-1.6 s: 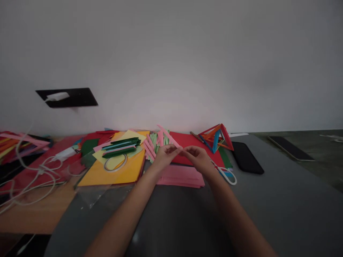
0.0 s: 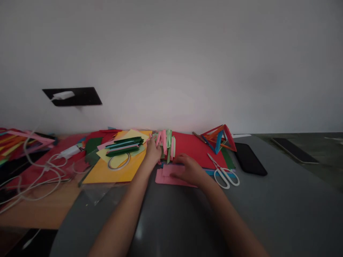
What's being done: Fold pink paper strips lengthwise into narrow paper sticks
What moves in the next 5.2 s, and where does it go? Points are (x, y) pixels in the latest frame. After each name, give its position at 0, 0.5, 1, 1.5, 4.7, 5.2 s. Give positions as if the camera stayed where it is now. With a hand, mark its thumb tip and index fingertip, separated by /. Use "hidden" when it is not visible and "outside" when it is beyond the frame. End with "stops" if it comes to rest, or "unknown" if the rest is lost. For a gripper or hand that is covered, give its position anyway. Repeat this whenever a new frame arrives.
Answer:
pink paper strip: hidden (173, 172) (182, 152) (182, 143) (189, 143) (200, 149)
left hand: (160, 144)/(160, 136) (168, 142)/(171, 140) (184, 148)/(183, 141) (183, 148)/(185, 145) (174, 140)/(173, 142) (191, 153)/(189, 155)
right hand: (172, 175)/(172, 166) (173, 175)/(172, 171) (184, 152)/(185, 153) (186, 150)/(182, 149) (231, 148)/(231, 146) (197, 155)/(198, 150)

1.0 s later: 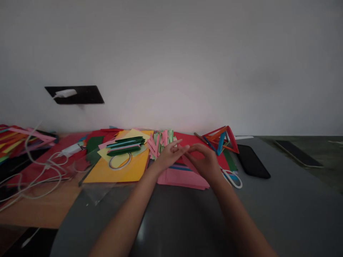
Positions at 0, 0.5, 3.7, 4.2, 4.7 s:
pink paper strip: (185, 152) (185, 143) (192, 143) (203, 150) (185, 132)
left hand: (187, 148)/(185, 141) (186, 148)/(188, 146) (176, 140)/(176, 142) (194, 154)/(192, 156) (176, 139)/(175, 142)
right hand: (187, 152)/(187, 154) (189, 151)/(185, 150) (235, 149)/(234, 147) (200, 156)/(200, 151) (268, 161)/(270, 161)

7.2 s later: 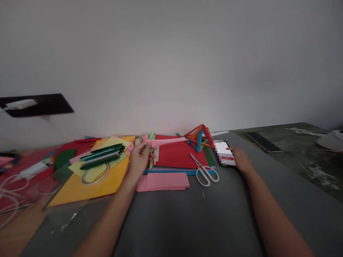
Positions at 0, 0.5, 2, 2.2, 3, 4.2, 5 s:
pink paper strip: (167, 141) (167, 141) (171, 143) (170, 143) (185, 158) stops
left hand: (153, 143)/(155, 148) (153, 144)/(155, 148) (158, 146)/(159, 149) (158, 146)/(159, 149) (172, 160)/(174, 166) (172, 161)/(173, 168) (174, 165)/(171, 170)

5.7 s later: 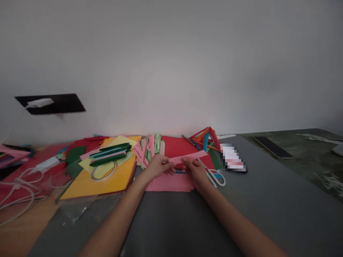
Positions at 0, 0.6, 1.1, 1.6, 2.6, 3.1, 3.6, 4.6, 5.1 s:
pink paper strip: (188, 157) (183, 156) (182, 158) (178, 163) (179, 165) (177, 166) (179, 170) (174, 178) (175, 179)
left hand: (179, 165)/(174, 170) (177, 159)/(177, 165) (178, 162)/(180, 164) (178, 161)/(181, 159) (180, 163)/(183, 165) (180, 162)/(183, 163) (179, 162)/(181, 164) stops

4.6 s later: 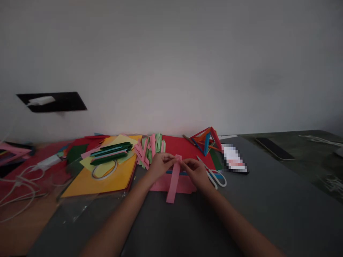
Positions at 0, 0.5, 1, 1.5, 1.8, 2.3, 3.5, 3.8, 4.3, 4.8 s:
pink paper strip: (175, 178) (176, 179) (173, 180) (173, 180) (174, 180) (173, 179) (166, 162) (167, 157) (167, 154) (167, 151)
left hand: (179, 159)/(179, 162) (179, 160)/(180, 162) (180, 161)/(178, 165) (179, 159)/(178, 162) (182, 165)/(178, 169) (180, 167)/(177, 169) (170, 158)/(168, 161) (169, 156)/(170, 159) (169, 155)/(169, 160) (169, 155)/(167, 162)
right hand: (182, 163)/(180, 166) (184, 161)/(182, 162) (184, 160)/(181, 162) (182, 162)/(180, 165) (186, 160)/(183, 165) (181, 164)/(180, 168) (171, 156)/(170, 158) stops

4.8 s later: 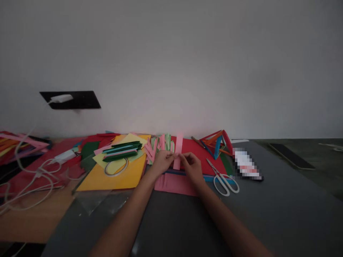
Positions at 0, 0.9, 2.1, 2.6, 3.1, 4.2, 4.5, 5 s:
pink paper strip: (178, 151) (180, 144) (176, 146) (176, 148) (176, 148) (180, 146) stops
left hand: (181, 156)/(178, 162) (181, 154)/(179, 160) (179, 149)/(178, 142) (180, 150)/(178, 149) (177, 149)/(177, 147) (178, 148)/(183, 149) (177, 147)/(184, 149) (181, 151)/(185, 149)
right hand: (182, 155)/(182, 158) (182, 154)/(183, 158) (186, 150)/(182, 149) (186, 150)/(184, 152) (183, 154)/(181, 150) (184, 150)/(185, 152) stops

